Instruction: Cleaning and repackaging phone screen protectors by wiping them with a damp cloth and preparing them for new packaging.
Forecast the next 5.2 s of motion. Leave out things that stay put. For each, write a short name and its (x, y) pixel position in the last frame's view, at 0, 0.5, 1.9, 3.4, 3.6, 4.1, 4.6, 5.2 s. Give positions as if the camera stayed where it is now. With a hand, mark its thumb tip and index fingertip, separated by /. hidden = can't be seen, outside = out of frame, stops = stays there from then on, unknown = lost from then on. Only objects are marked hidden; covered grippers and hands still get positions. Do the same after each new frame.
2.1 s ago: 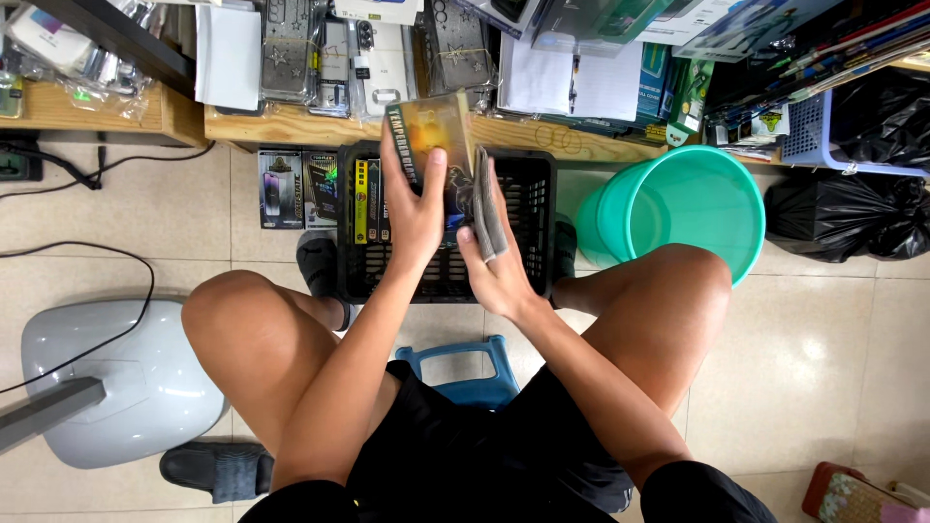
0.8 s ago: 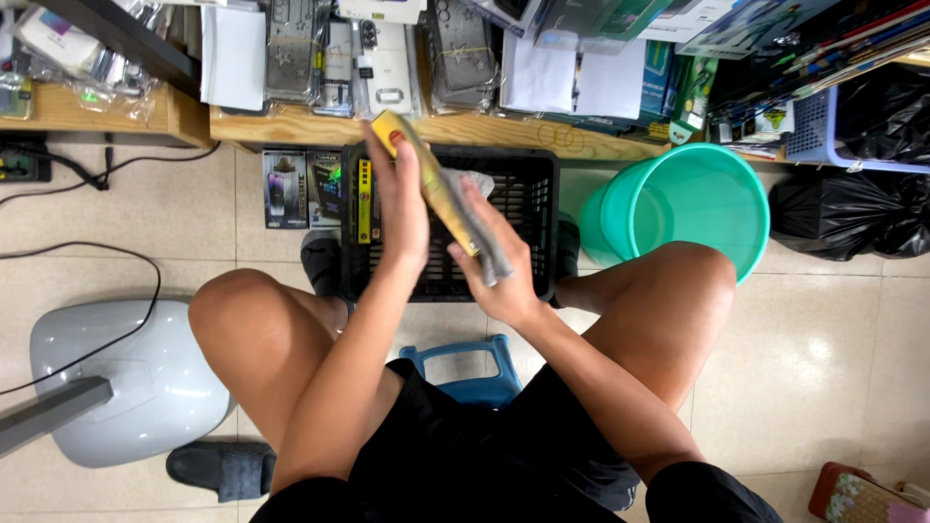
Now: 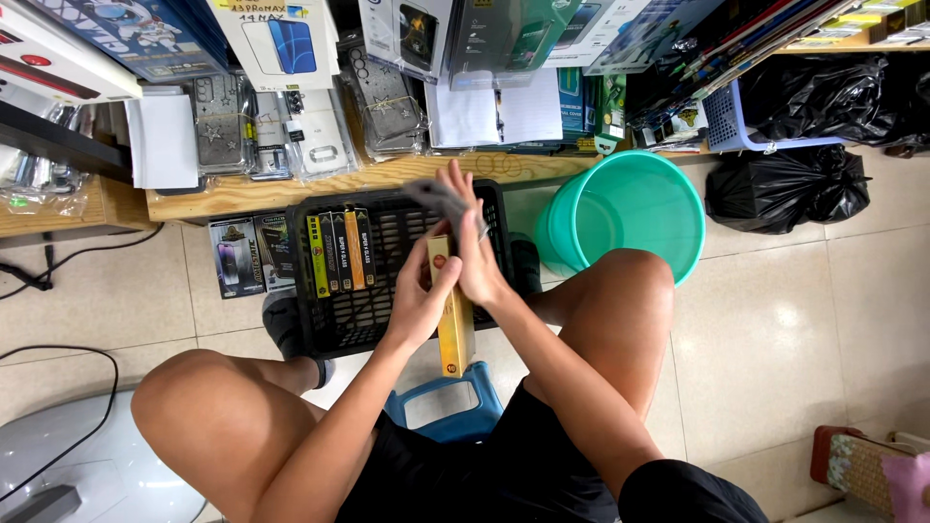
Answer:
yellow screen protector box: (449, 305) (332, 243) (352, 230) (405, 253) (416, 236) (358, 233) (384, 248) (395, 262)
grey cloth: (442, 200) (431, 260) (453, 239) (434, 215) (461, 210) (554, 170) (682, 223) (637, 230)
left hand: (463, 258)/(447, 217) (271, 206)/(263, 182) (310, 208)/(296, 223) (418, 238)/(411, 217) (425, 240)/(409, 214) (362, 216)/(308, 200) (384, 229)/(338, 213) (402, 240)/(354, 221)
right hand: (470, 209)/(437, 170) (444, 256)/(425, 248) (474, 243)/(437, 180) (429, 276)/(410, 211) (470, 213)/(475, 165) (577, 179)/(585, 192) (687, 160)/(689, 195) (662, 209)/(668, 205)

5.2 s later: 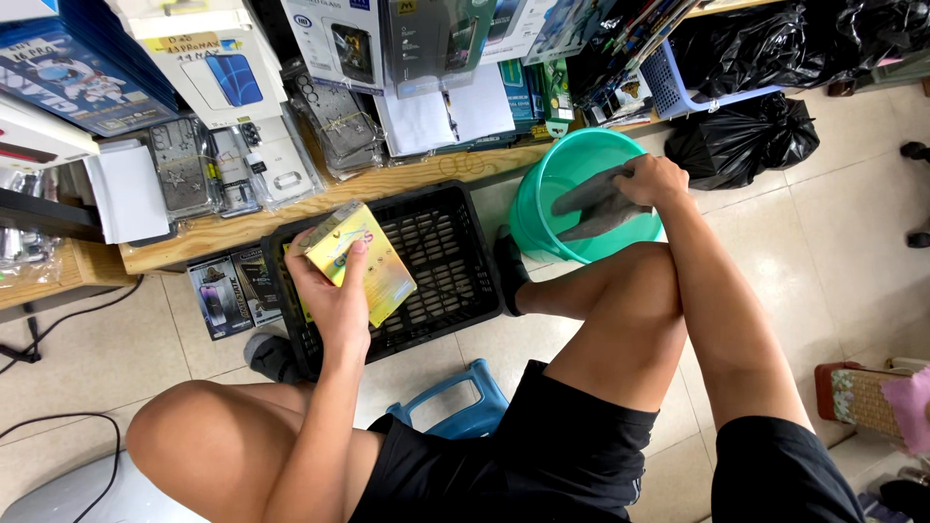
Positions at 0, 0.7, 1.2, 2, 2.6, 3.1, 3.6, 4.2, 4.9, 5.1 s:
yellow screen protector box: (363, 264) (382, 233) (365, 231) (386, 234) (391, 234) (380, 225) (373, 227) (364, 226) (384, 205) (383, 154)
grey cloth: (599, 202) (551, 198) stops
left hand: (365, 242)/(316, 232) (410, 256)/(346, 203) (402, 248)/(338, 195) (404, 258)/(367, 202) (421, 254)/(391, 218) (407, 244)/(353, 189) (397, 250)/(341, 192) (406, 245)/(328, 185) (429, 249)/(371, 179) (401, 234)/(282, 184)
right hand: (616, 177)/(623, 172) (393, 235)/(383, 213) (377, 229)/(378, 213) (413, 219)/(401, 215) (394, 211)/(378, 206) (397, 245)/(381, 198) (402, 237)/(381, 204) (402, 247)/(388, 201) (413, 191)/(416, 175) (448, 150)/(424, 153)

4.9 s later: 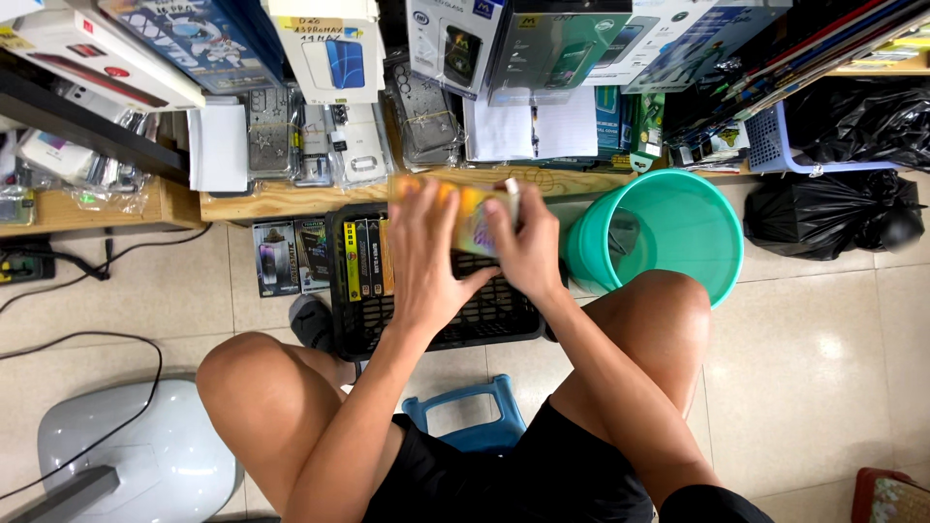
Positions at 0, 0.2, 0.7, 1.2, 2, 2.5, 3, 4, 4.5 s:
yellow screen protector box: (459, 215) (468, 164) (487, 259) (474, 256) (449, 251) (437, 219) (415, 214) (407, 226) (392, 243)
left hand: (491, 266)/(456, 189) (475, 251)/(369, 178) (511, 297)/(475, 202) (515, 301)/(463, 199) (500, 292)/(425, 227) (490, 254)/(451, 203) (438, 247)/(369, 192) (398, 259)/(336, 213) (371, 274)/(314, 213)
right hand: (491, 208)/(497, 192) (535, 173)/(508, 170) (464, 196)/(422, 201) (475, 199)/(434, 213) (456, 208)/(418, 225) (475, 209)/(434, 229) (469, 206)/(448, 224) (471, 213)/(454, 223) (464, 241)/(453, 249)

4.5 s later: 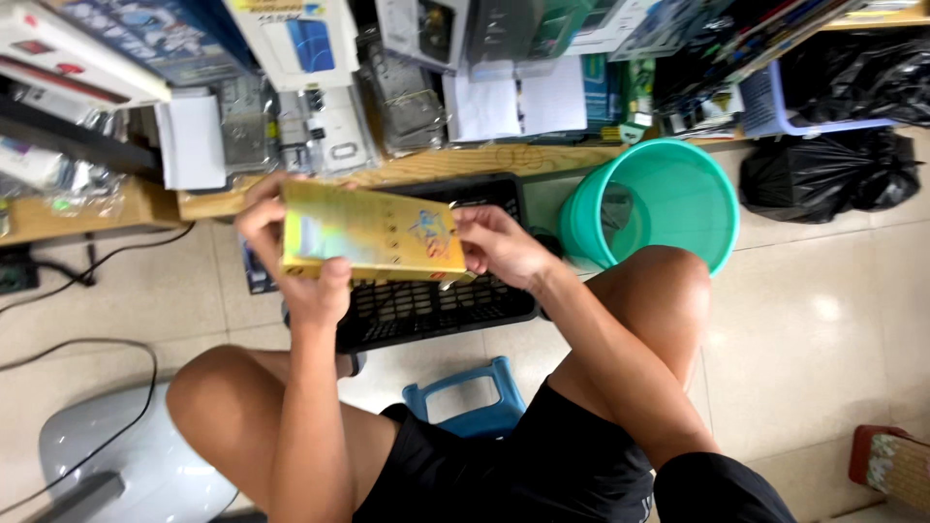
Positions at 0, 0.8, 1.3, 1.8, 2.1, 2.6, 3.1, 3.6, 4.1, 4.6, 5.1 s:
yellow screen protector box: (373, 232) (393, 238) (387, 244) (332, 222) (342, 228) (308, 235) (267, 204) (223, 204) (248, 236) (321, 241) (403, 302)
stack of screen protectors in white sleeves: hidden hidden hidden (446, 227) (456, 236) (457, 238) (441, 223) (427, 210) (506, 143) (520, 133) (507, 142)
left hand: (349, 267)/(287, 206) (333, 261)/(272, 219) (348, 270)/(234, 194) (301, 249)/(208, 181) (305, 251)/(226, 185) (289, 249)/(214, 189) (326, 200)/(338, 166) (247, 202)/(277, 158) (208, 208)/(292, 177) (281, 205)/(355, 191) (410, 277)/(421, 305)
right hand: (450, 225)/(439, 234) (446, 231)/(445, 245) (448, 233)/(437, 241) (451, 196)/(416, 223) (446, 209)/(428, 217) (449, 212)/(420, 230) (438, 210)/(440, 209) (450, 205)/(454, 180) (545, 144)/(534, 144) (564, 142)/(544, 154) (549, 147)/(551, 133)

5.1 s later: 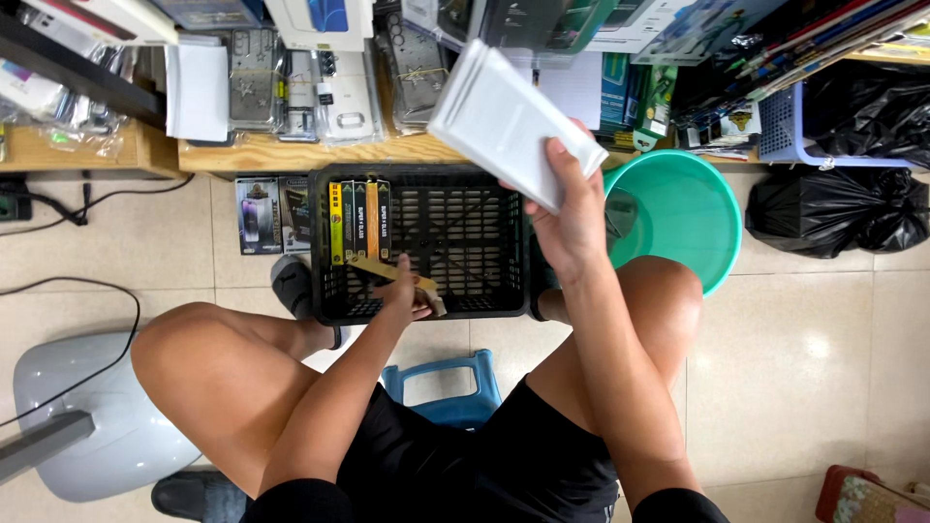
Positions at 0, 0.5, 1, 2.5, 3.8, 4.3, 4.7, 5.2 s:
yellow screen protector box: (392, 279) (331, 275) stops
stack of screen protectors in white sleeves: (514, 126) (508, 143) (456, 196) (427, 165) (414, 144) (399, 141) (427, 165) (420, 165)
left hand: (404, 256)/(412, 286) (415, 206)/(397, 210) (400, 184)/(413, 185) (413, 180)/(453, 185) (416, 186)/(409, 161) (416, 177)/(412, 162) (444, 196)/(448, 187) (440, 195)/(442, 185)
right hand: (556, 137)/(561, 123) (545, 147)/(565, 125) (476, 217)/(484, 123) (444, 183)/(468, 149) (466, 169)/(477, 171) (498, 173)/(513, 164) (477, 182)/(489, 193) (470, 172)/(481, 193)

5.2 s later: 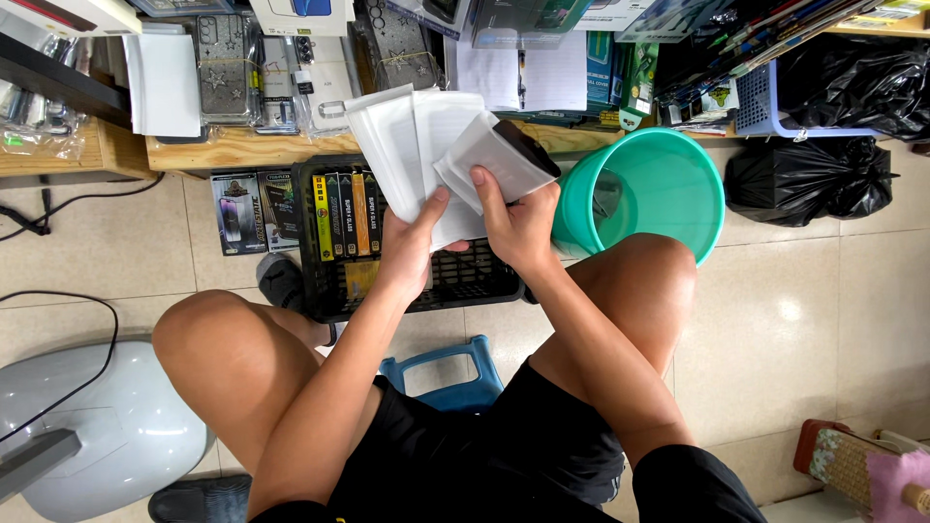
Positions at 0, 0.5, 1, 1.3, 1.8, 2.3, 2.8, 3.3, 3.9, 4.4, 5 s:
stack of screen protectors in white sleeves: (418, 160) (425, 157) (443, 159) (453, 170) (410, 182) (420, 208) (377, 198) (377, 196) (382, 194) (429, 154) (425, 157)
left hand: (442, 190)/(440, 179) (443, 189)/(440, 178) (447, 191)/(449, 183) (434, 189)/(446, 204) (450, 182)/(405, 150) (478, 272)/(431, 145) (429, 242)/(386, 136) (403, 230)/(372, 110) (414, 220)/(372, 107) (412, 184)/(462, 169) (429, 185)/(436, 169)
right hand: (475, 166)/(486, 187) (533, 143)/(541, 151) (474, 159)/(490, 155) (448, 182)/(454, 176) (414, 211)/(432, 187) (462, 170)/(424, 168) (440, 222)/(404, 205) (467, 181)/(421, 211) (448, 192)/(418, 179) (454, 196)/(450, 210) (459, 193)/(466, 169)

